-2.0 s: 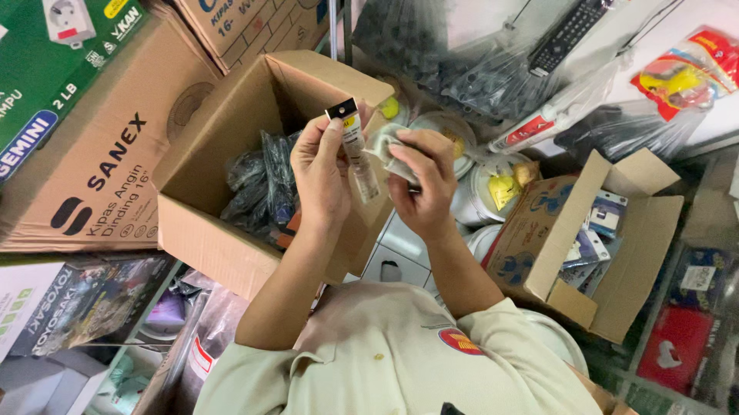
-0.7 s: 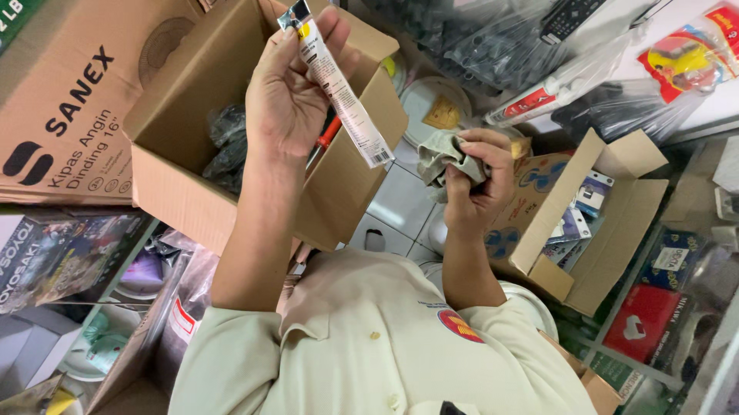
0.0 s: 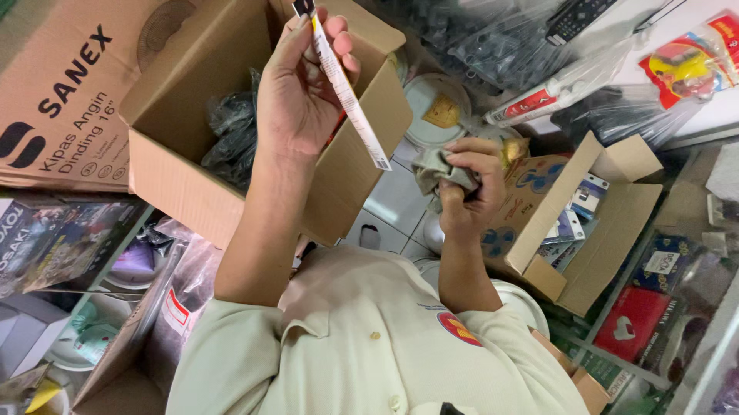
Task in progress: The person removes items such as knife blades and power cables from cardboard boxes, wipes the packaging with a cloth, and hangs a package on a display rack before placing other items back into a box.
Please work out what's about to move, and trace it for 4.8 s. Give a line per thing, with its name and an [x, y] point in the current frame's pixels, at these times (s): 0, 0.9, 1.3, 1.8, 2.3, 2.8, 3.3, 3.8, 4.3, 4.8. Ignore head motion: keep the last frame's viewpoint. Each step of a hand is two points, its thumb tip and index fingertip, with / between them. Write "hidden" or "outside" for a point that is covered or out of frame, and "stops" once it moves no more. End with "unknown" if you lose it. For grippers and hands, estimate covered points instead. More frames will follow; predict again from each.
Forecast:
yellow Deli tool in a slim package: [342, 85] [378, 90] [379, 90] [378, 86] [373, 88] [350, 84] [364, 92] [351, 91] [370, 108] [387, 135]
grey-green wiping cloth: [441, 171] [415, 189] [417, 190] [427, 189] [402, 125] [428, 174] [403, 183] [475, 147] [398, 151] [405, 126]
left hand: [300, 21]/[316, 14] [325, 24]/[346, 23] [330, 21]/[353, 20] [348, 32]/[378, 25] [359, 45]/[380, 45] [298, 35]/[331, 24] [336, 53]/[354, 35] [319, 46]/[350, 37] [358, 70]/[387, 75] [381, 92]/[410, 89]
right hand: [447, 177]/[454, 160] [416, 164]/[421, 172] [412, 169]/[420, 173] [463, 155]/[448, 153] [394, 156]/[385, 141] [409, 170]/[429, 142] [424, 151]/[415, 159] [485, 162]/[499, 135] [390, 144]/[394, 130] [397, 115]/[399, 103]

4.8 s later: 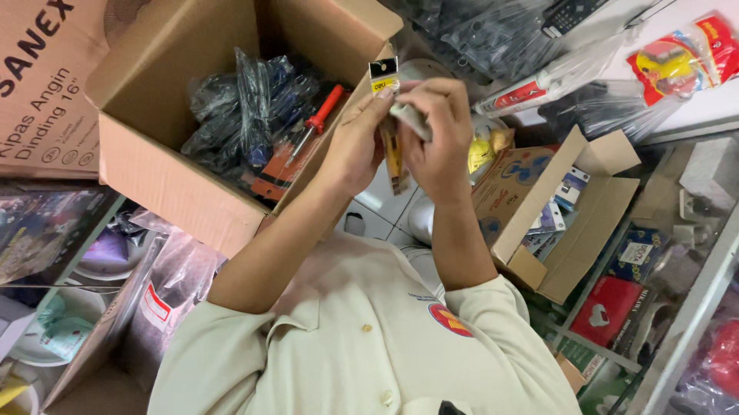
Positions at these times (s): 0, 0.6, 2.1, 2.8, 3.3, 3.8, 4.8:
yellow Deli tool in a slim package: [390, 129] [392, 127] [379, 120] [372, 123] [408, 169] [462, 158] [613, 130]
grey-green wiping cloth: [411, 120] [402, 157] [405, 176] [395, 189] [450, 163] [464, 187] [584, 160]
left hand: [387, 84]/[415, 82] [387, 97]/[416, 90] [344, 81]/[371, 80] [357, 74]/[399, 71] [413, 126]/[451, 124] [480, 146]/[487, 108] [596, 86]/[606, 79]
right hand: [404, 108]/[406, 95] [393, 160]/[397, 140] [399, 170]/[407, 158] [384, 190]/[384, 167] [439, 152]/[452, 145] [448, 179]/[449, 163] [621, 126]/[608, 123]

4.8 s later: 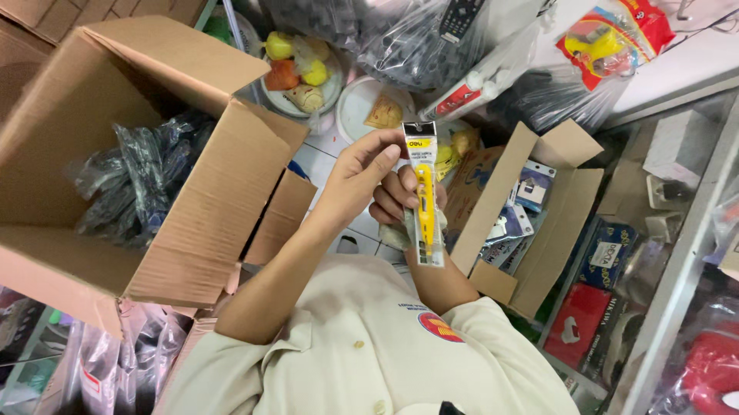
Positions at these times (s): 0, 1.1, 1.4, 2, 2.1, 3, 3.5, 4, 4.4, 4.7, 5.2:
yellow Deli tool in a slim package: [425, 194] [391, 87] [418, 62] [457, 1] outside outside outside outside outside outside hidden
grey-green wiping cloth: [400, 231] [460, 125] [466, 64] outside outside outside outside outside outside outside [314, 25]
left hand: [393, 150]/[409, 137] [407, 38]/[398, 42] outside outside outside outside outside outside outside outside [309, 85]/[278, 42]
right hand: [435, 186]/[414, 189] [459, 115]/[463, 100] [466, 63]/[466, 25] outside outside outside outside outside outside outside [311, 12]/[314, 14]

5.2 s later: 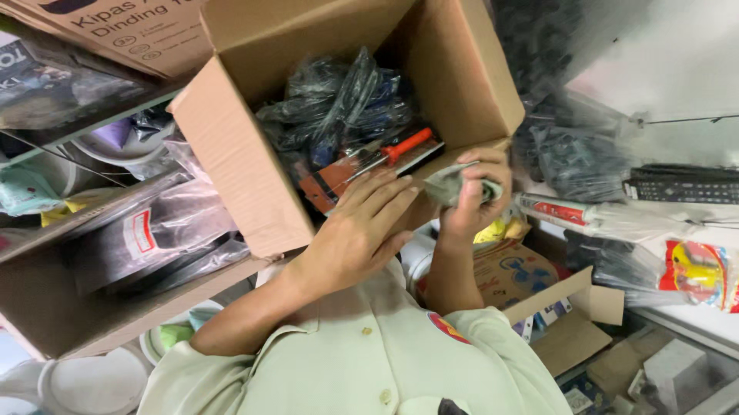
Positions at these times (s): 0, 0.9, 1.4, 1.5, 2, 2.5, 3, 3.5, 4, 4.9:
grey-green wiping cloth: [460, 184] [423, 99] [440, 127] [429, 140] [451, 154] [571, 222] [687, 269] [689, 233] [659, 222] [723, 233]
blue-handled corded tool in a clear bag: [344, 110] [336, 108] [331, 52] outside [412, 93] [543, 157] [642, 186] [638, 192] [614, 178] [574, 171]
left hand: [412, 236]/[417, 186] [363, 73]/[367, 62] outside outside [286, 69]/[286, 51] [429, 186]/[427, 135] [640, 157]/[634, 156] [658, 180]/[665, 158] [636, 152]/[638, 159] [603, 142]/[613, 158]
right hand: [467, 178]/[466, 172] [415, 80]/[420, 80] [481, 108]/[455, 91] [475, 118]/[441, 98] [488, 132]/[500, 105] [604, 184]/[610, 162] [691, 252]/outside [687, 197]/[697, 207] [679, 187]/[683, 192] [697, 224]/outside

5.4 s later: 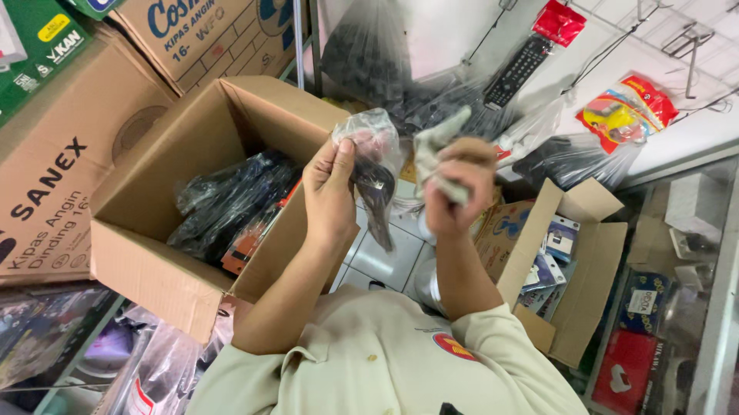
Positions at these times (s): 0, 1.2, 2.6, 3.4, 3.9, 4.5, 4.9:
grey-green wiping cloth: [439, 156] [384, 162] [383, 189] [378, 156] [391, 181] [424, 181] [378, 219]
blue-handled corded tool in a clear bag: [372, 171] [359, 137] [357, 134] [354, 139] [366, 132] [312, 128] [305, 140]
left hand: [350, 143]/[373, 138] [333, 126]/[351, 114] [351, 131]/[375, 114] [345, 144]/[371, 129] [342, 124]/[379, 110] [256, 101]/[317, 91] [236, 95]/[302, 108]
right hand: [425, 167]/[444, 158] [385, 183]/[395, 154] [371, 198]/[387, 155] [375, 190]/[383, 164] [397, 202]/[410, 176] [412, 200]/[422, 182] [375, 233]/[372, 208]

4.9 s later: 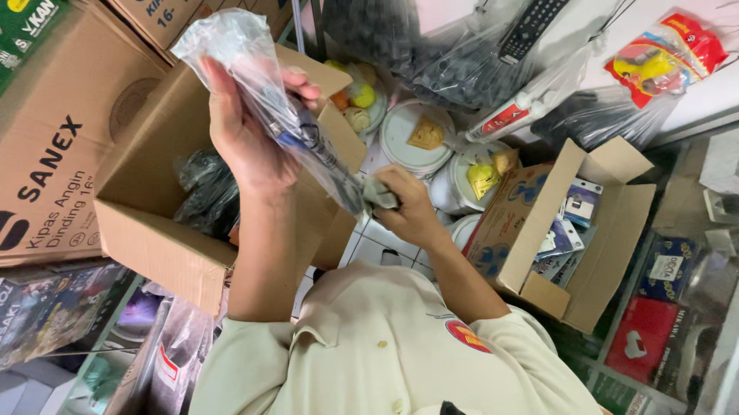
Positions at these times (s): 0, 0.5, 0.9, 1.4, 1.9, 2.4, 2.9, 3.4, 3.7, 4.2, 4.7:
grey-green wiping cloth: [376, 193] [365, 188] [353, 173] [409, 174] [405, 164] [411, 198] [433, 185] [426, 192] [434, 193] stops
blue-handled corded tool in a clear bag: [283, 113] [294, 105] [314, 96] [287, 109] [289, 98] [327, 107] [397, 142] [415, 153] [409, 165] [416, 160] [416, 166]
left hand: [198, 68]/[275, 77] [224, 60]/[284, 69] [263, 69]/[311, 70] [211, 57]/[265, 61] [223, 62]/[271, 44] [290, 88]/[330, 84] [377, 126]/[384, 129] [399, 141]/[409, 151] [391, 140]/[414, 148] [403, 150]/[410, 152] [408, 153]/[413, 153]
right hand: [375, 207]/[369, 180] [370, 208]/[358, 181] [354, 194]/[356, 164] [407, 188]/[407, 161] [397, 172]/[406, 143] [419, 204]/[406, 184] [439, 171]/[449, 156] [422, 165]/[429, 159] [436, 155]/[443, 155] [428, 164]/[433, 143] [430, 159]/[438, 159]

